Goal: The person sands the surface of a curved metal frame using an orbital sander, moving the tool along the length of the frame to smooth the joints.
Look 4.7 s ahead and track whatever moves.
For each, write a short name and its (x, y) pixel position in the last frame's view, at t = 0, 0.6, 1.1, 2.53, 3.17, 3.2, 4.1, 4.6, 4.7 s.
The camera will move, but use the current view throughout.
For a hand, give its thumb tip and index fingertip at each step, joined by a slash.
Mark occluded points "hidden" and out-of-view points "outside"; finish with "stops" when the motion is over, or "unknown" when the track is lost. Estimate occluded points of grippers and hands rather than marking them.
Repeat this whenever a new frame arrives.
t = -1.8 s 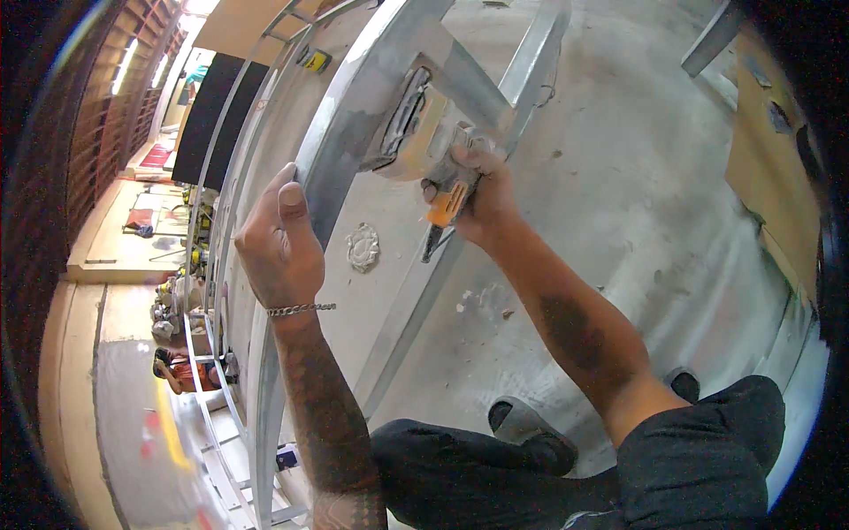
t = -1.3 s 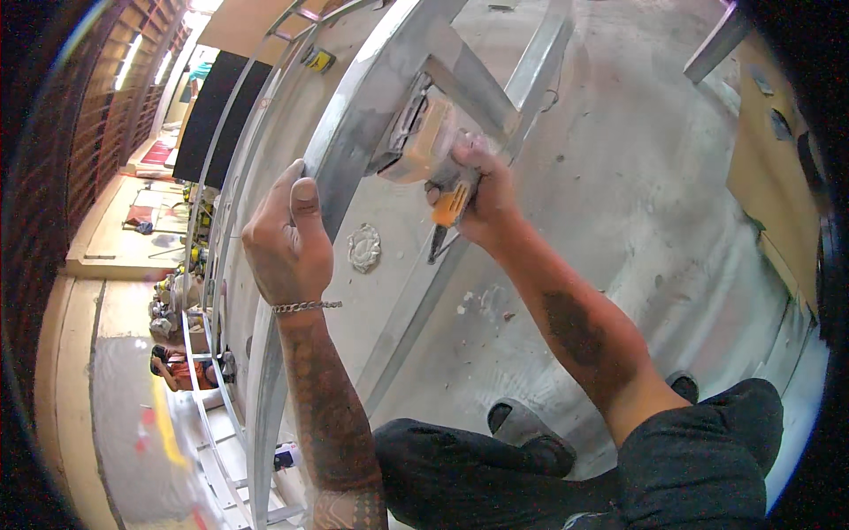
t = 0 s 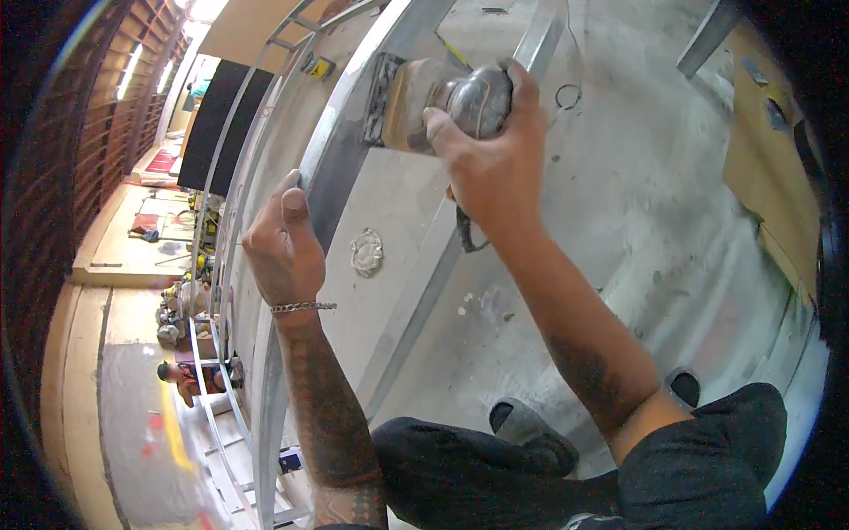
dusty orange and grey orbital sander: (438, 105) (448, 54) (434, 68) (418, 63) (392, 78) (395, 72) (410, 69) (389, 71) (401, 63)
left hand: (293, 178)/(291, 172) (293, 180)/(286, 172) (293, 183)/(284, 170) (300, 177)/(285, 170) (327, 177)/(288, 170) (330, 176)/(290, 169) (326, 181)/(287, 169) stops
right hand: (442, 113)/(511, 67) (457, 59)/(514, 11) (439, 72)/(493, 19) (439, 55)/outside (411, 74)/(467, 1) (418, 62)/outside (434, 42)/outside (402, 69)/outside (430, 34)/outside

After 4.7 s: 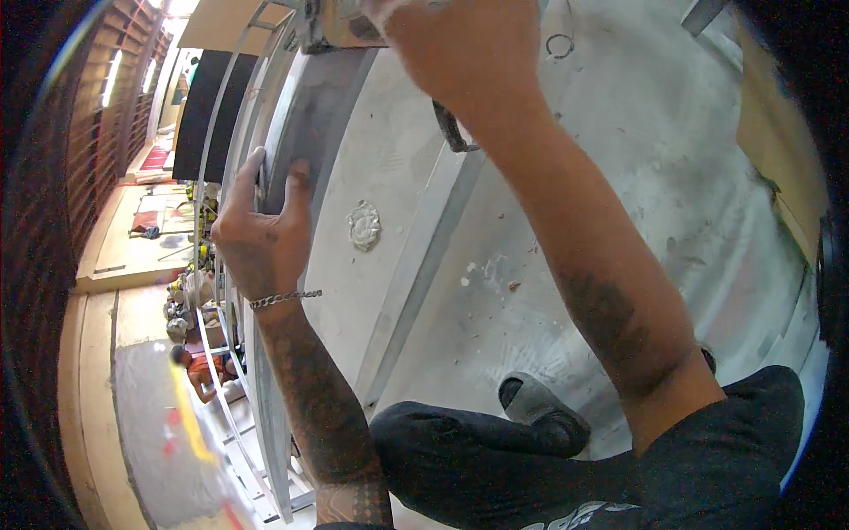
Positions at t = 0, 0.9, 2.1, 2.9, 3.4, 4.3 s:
dusty orange and grey orbital sander: (356, 19) (347, 26) (357, 28) (383, 36) (374, 56) (386, 2)
right hand: outside outside (375, 30)/outside (388, 42)/outside (386, 65)/outside (405, 8)/outside

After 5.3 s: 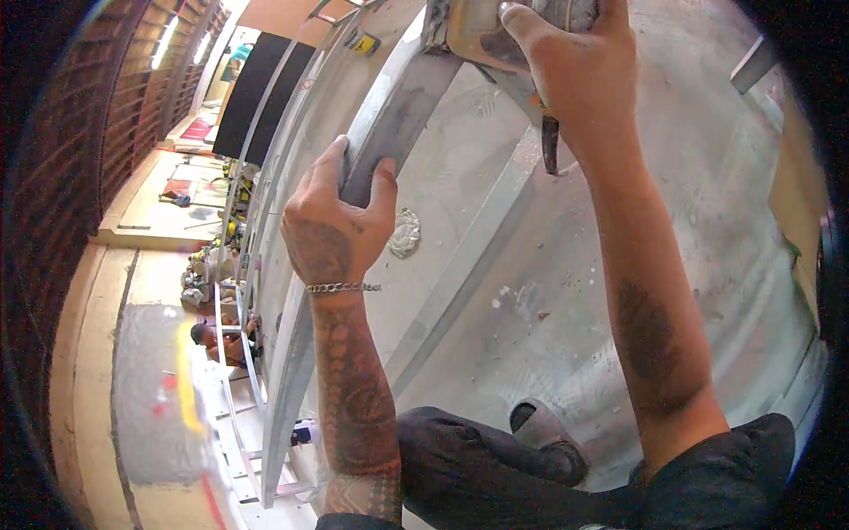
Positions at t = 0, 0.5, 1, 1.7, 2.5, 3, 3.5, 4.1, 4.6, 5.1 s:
dusty orange and grey orbital sander: (501, 24) (478, 24) (479, 30) outside outside (520, 2) (534, 9) (542, 25) (522, 15) (514, 21)
right hand: (519, 6)/outside (506, 22)/outside (496, 24)/outside outside outside outside outside (557, 21)/(610, 6) (547, 12)/outside (527, 18)/outside

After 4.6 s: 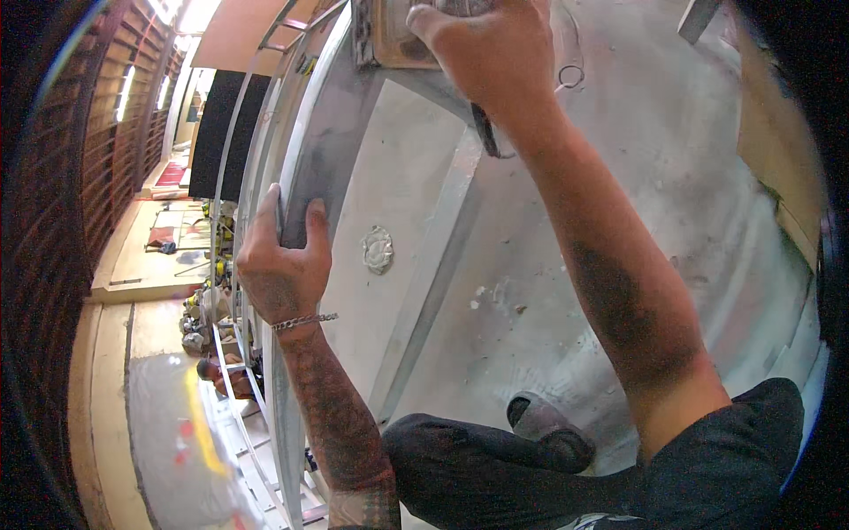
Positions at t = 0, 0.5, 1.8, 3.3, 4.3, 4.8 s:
dusty orange and grey orbital sander: (415, 23) (407, 32) (421, 14) (365, 46) (400, 45) (429, 47)
left hand: (312, 202)/(272, 186) (312, 204)/(272, 188) (335, 102)/(308, 109) (343, 141)/(319, 97) (309, 158)/(296, 139) (331, 140)/(286, 137)
right hand: (437, 13)/outside (417, 26)/outside (432, 12)/outside (381, 44)/outside (438, 40)/outside (437, 43)/outside

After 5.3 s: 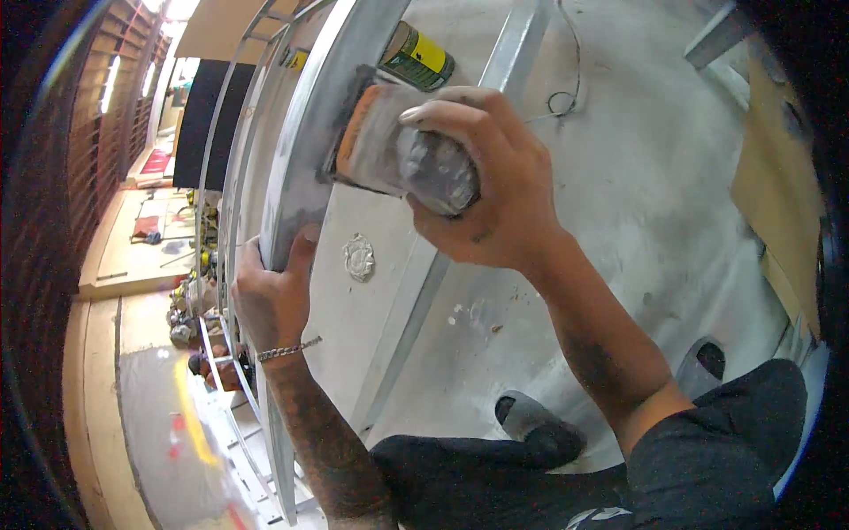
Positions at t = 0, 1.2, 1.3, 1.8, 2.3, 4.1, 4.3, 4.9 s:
dusty orange and grey orbital sander: (402, 148) (402, 140) (396, 138) (392, 151) (400, 148) (425, 65) (429, 55) (431, 70)
left hand: (314, 224)/(274, 241) (317, 228)/(266, 248) (315, 228)/(263, 247) (315, 231)/(265, 245) (314, 231)/(269, 245) (291, 218)/(262, 242) stops
right hand: (429, 184)/(420, 115) (428, 189)/(404, 110) (424, 190)/(399, 110) (420, 201)/(395, 128) (429, 194)/(406, 121) (437, 91)/(467, 8) (446, 66)/outside (446, 79)/(508, 3)

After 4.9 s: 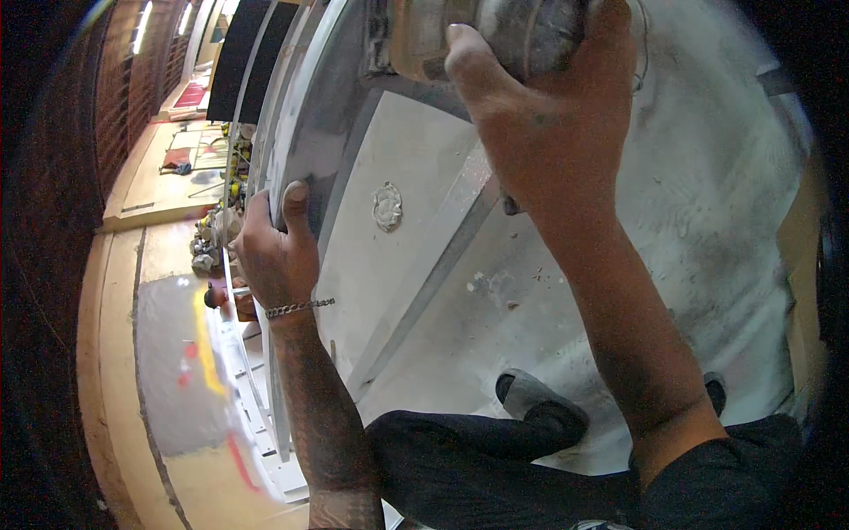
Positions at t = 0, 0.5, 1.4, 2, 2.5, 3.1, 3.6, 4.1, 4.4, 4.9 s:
dusty orange and grey orbital sander: (471, 29) (500, 80) (488, 73) (490, 120) (608, 93) (584, 106) (507, 92) (500, 91) (496, 83) (502, 94)
left hand: (304, 175)/(278, 198) (305, 172)/(279, 191) (304, 172)/(279, 190) (344, 108)/(283, 111) (344, 103)/(286, 108) (341, 108)/(281, 110) (342, 107)/(284, 114) (340, 109)/(280, 115) (333, 108)/(278, 115) (328, 104)/(277, 114)
right hand: (489, 42)/outside (496, 96)/(582, 45) (468, 93)/(574, 31) (494, 156)/(552, 92) (662, 129)/(626, 73) (627, 135)/(608, 79) (502, 109)/(573, 72) (488, 114)/(568, 62) (476, 102)/(557, 46) (492, 111)/(571, 65)

